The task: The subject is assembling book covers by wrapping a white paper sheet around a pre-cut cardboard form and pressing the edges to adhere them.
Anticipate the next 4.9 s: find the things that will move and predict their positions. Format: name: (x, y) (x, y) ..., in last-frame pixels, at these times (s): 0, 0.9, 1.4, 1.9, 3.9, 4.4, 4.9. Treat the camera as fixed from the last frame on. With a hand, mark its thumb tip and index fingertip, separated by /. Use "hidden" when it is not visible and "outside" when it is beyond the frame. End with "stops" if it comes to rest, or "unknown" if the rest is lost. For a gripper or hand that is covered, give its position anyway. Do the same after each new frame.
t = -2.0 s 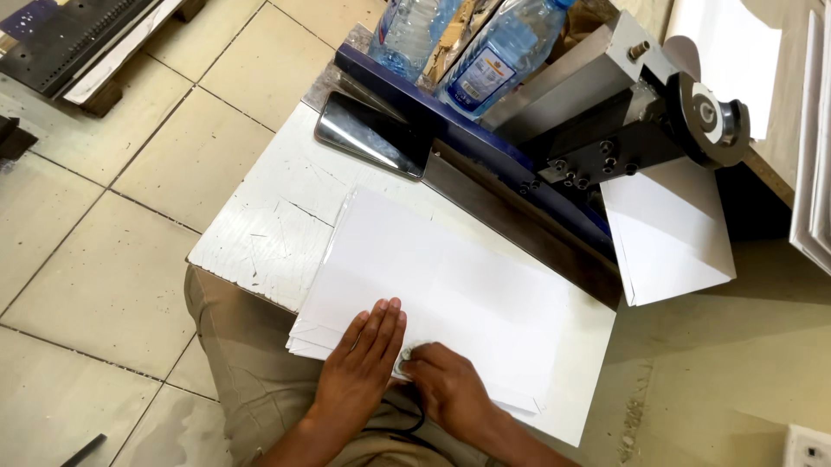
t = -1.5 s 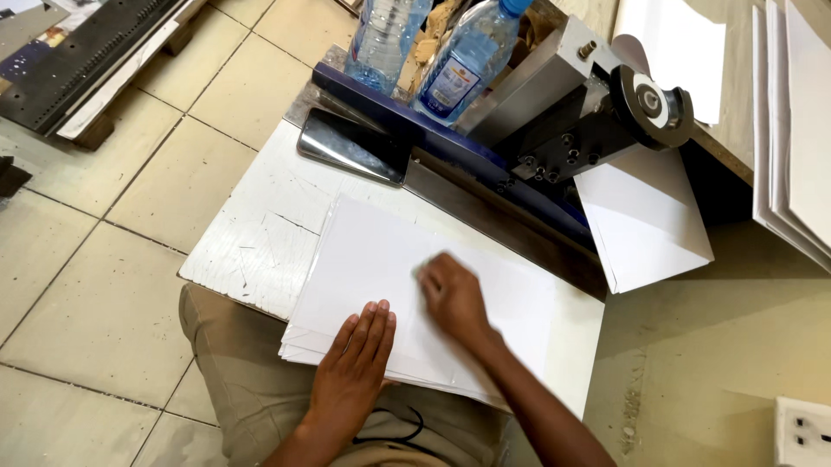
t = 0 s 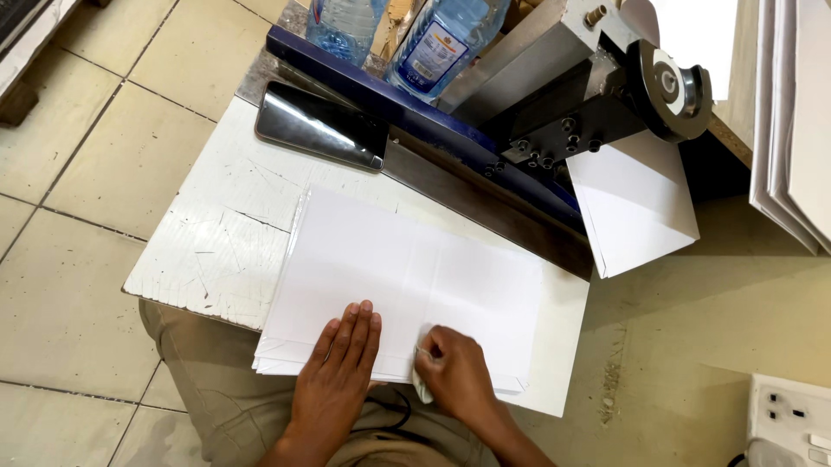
pale green cloth rag: (421, 383) (449, 336) (442, 370) (524, 216) (564, 380) stops
white paper-wrapped cardboard book cover: (403, 288) (403, 288) (403, 288) (403, 288) (396, 279) (558, 432) (514, 328)
left hand: (374, 370)/(376, 316) (376, 376)/(379, 316) (377, 373)/(377, 319) (387, 387)/(367, 318) unknown
right hand: (429, 346)/(430, 354) (458, 313)/(457, 320) (456, 340)/(454, 351) (562, 253)/(534, 244) (576, 324)/(550, 326) (752, 459)/outside (697, 428)/(670, 424)

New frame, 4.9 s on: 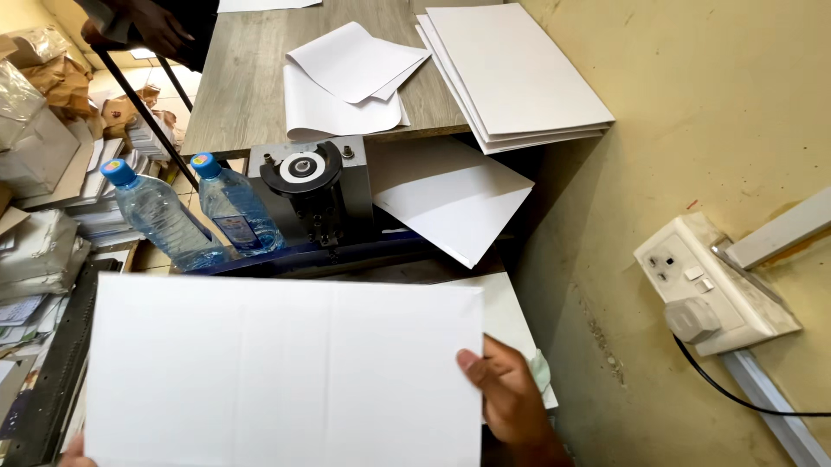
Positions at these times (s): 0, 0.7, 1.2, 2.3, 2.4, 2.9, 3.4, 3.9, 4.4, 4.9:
white paper-wrapped cardboard book cover: (286, 374) (504, 73) (504, 88) stops
white paper lining sheet: (331, 109) (331, 109) (352, 120) (247, 219) (262, 273) (288, 388) (337, 432) (320, 445) (361, 438) (353, 392)
right hand: (461, 354)/(468, 363) (576, 117)/(558, 142) (569, 210)/(552, 241) (415, 258)/(402, 240) (401, 255)/(392, 233) (344, 293)/(341, 288) (335, 381)/(340, 381) (350, 428)/(355, 420) (477, 331)/(480, 336) (444, 306)/(444, 309)

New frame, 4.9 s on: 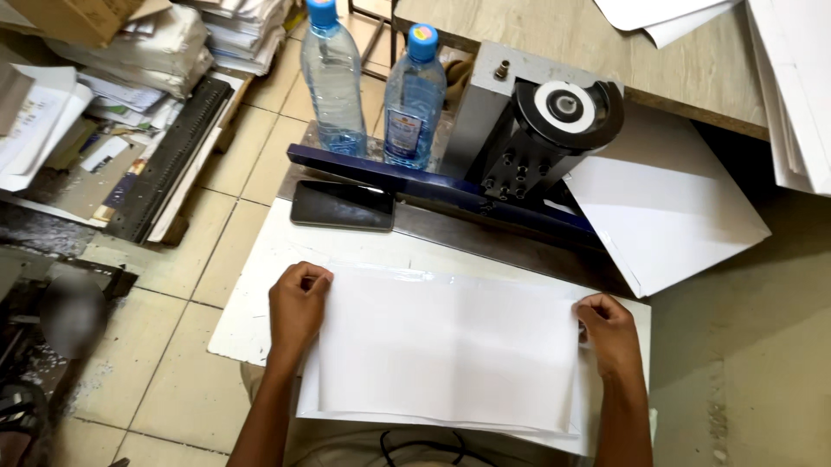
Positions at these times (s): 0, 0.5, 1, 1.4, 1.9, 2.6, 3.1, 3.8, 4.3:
pale green cloth rag: (630, 427) (630, 427) (630, 427) (630, 427) (630, 427) (630, 427) (630, 427) (553, 365) (543, 465)
white paper lining sheet: (449, 350) (440, 357) (434, 365) (438, 379) (453, 379) (422, 338) stops
left hand: (326, 279)/(330, 283) (326, 278)/(316, 266) (325, 305)/(323, 286) (316, 313)/(317, 308) (315, 313)/(311, 333) (339, 263)/(320, 232) (522, 446)/(535, 386) (525, 448)/(540, 391) (519, 448)/(517, 380)
right hand: (578, 310)/(577, 314) (575, 303)/(579, 301) (586, 315)/(594, 334) (604, 325)/(608, 349) (608, 327)/(612, 353) (568, 309)/(574, 308) (550, 396)/(590, 358) (556, 354)/(555, 349) (549, 439)/(542, 439)

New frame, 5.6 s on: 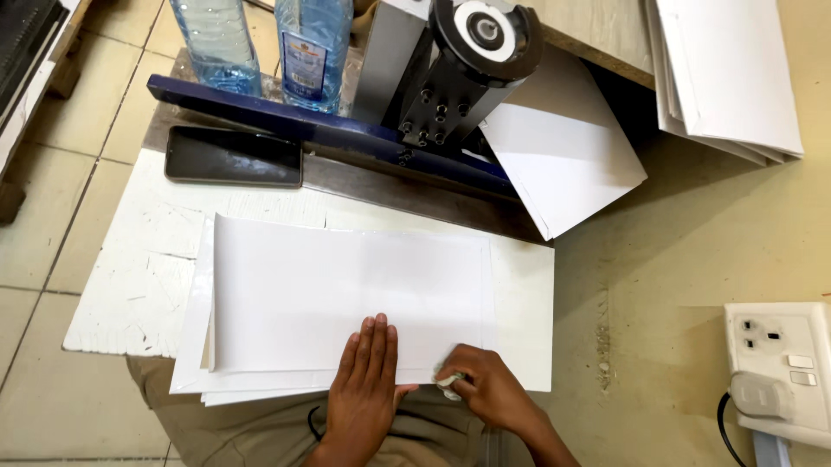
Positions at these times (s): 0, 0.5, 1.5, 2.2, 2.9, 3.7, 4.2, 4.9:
pale green cloth rag: (449, 384) (472, 318) (465, 331) (375, 354) (334, 334) (355, 231) (332, 230) (348, 240)
white paper lining sheet: (348, 301) (348, 301) (374, 293) (362, 300) stops
white paper-wrapped cardboard book cover: (340, 306) (340, 306) (369, 299) stops
left hand: (421, 386)/(391, 329) (421, 387)/(391, 332) (376, 387)/(357, 333) (316, 396)/(263, 353) (371, 391)/(343, 348) (377, 384)/(333, 331) stops
right hand: (446, 376)/(436, 374) (475, 314)/(469, 307) (456, 337)/(448, 334) (377, 357)/(360, 348) (337, 346)/(314, 341) (344, 229)/(335, 225) (333, 232)/(322, 228) (347, 259)/(338, 241)

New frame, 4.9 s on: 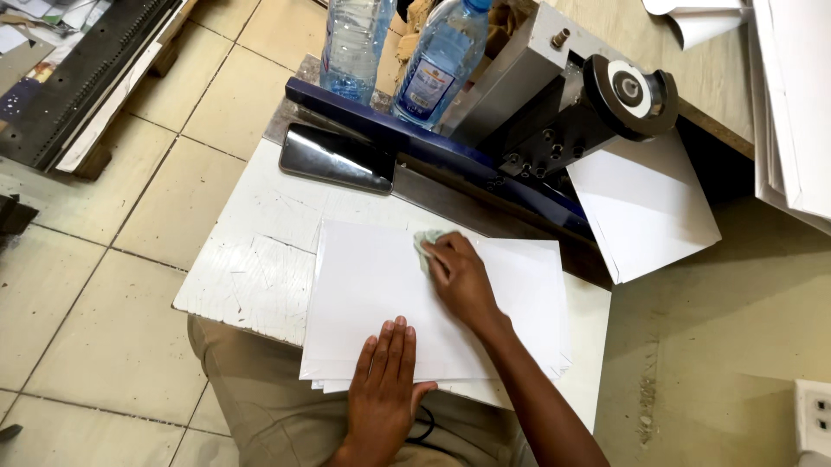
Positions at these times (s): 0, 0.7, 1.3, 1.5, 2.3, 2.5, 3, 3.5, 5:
pale green cloth rag: (427, 246) (422, 236) (429, 281) (429, 254) (422, 328) (420, 395) (424, 312) (451, 344) (432, 418)
left hand: (441, 385)/(409, 332) (441, 384)/(406, 331) (438, 386)/(409, 332) (439, 382)/(407, 330) (428, 382)/(405, 330) (407, 384)/(402, 333) (434, 387)/(403, 330) stops
right hand: (428, 264)/(423, 246) (430, 246)/(425, 237) (428, 283)/(426, 266) (430, 249)/(433, 251) (429, 329)/(428, 335) (429, 392)/(425, 397) (432, 320)/(424, 317) (455, 341)/(460, 345) (447, 413)/(431, 410)

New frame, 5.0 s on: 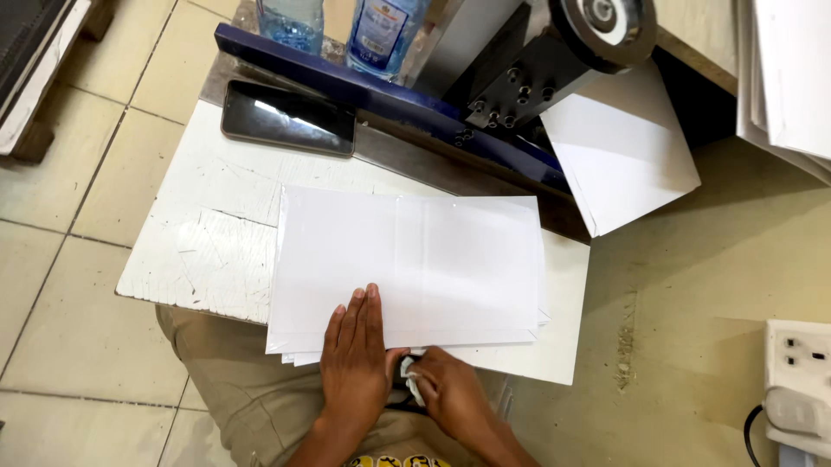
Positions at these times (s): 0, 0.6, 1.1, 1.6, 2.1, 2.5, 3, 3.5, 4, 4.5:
pale green cloth rag: (412, 377) (452, 215) (452, 236) (455, 391) (336, 331) (249, 211) (260, 205) (273, 202) (270, 181) (273, 320)
left hand: (408, 350)/(374, 299) (411, 344)/(375, 292) (411, 343)/(375, 291) (405, 377)/(374, 316) (295, 357)/(289, 357) (292, 356)/(292, 351) (294, 352)/(294, 349) (296, 346)/(295, 344) (292, 347)/(289, 356) (293, 347)/(286, 360)
right hand: (426, 372)/(410, 370) (459, 217)/(447, 217) (453, 230)/(448, 227) (451, 371)/(444, 371) (344, 339)/(331, 329) (256, 215)/(242, 209) (277, 204)/(260, 199) (287, 210)/(275, 206) (273, 178)/(269, 174) (281, 318)/(269, 312)

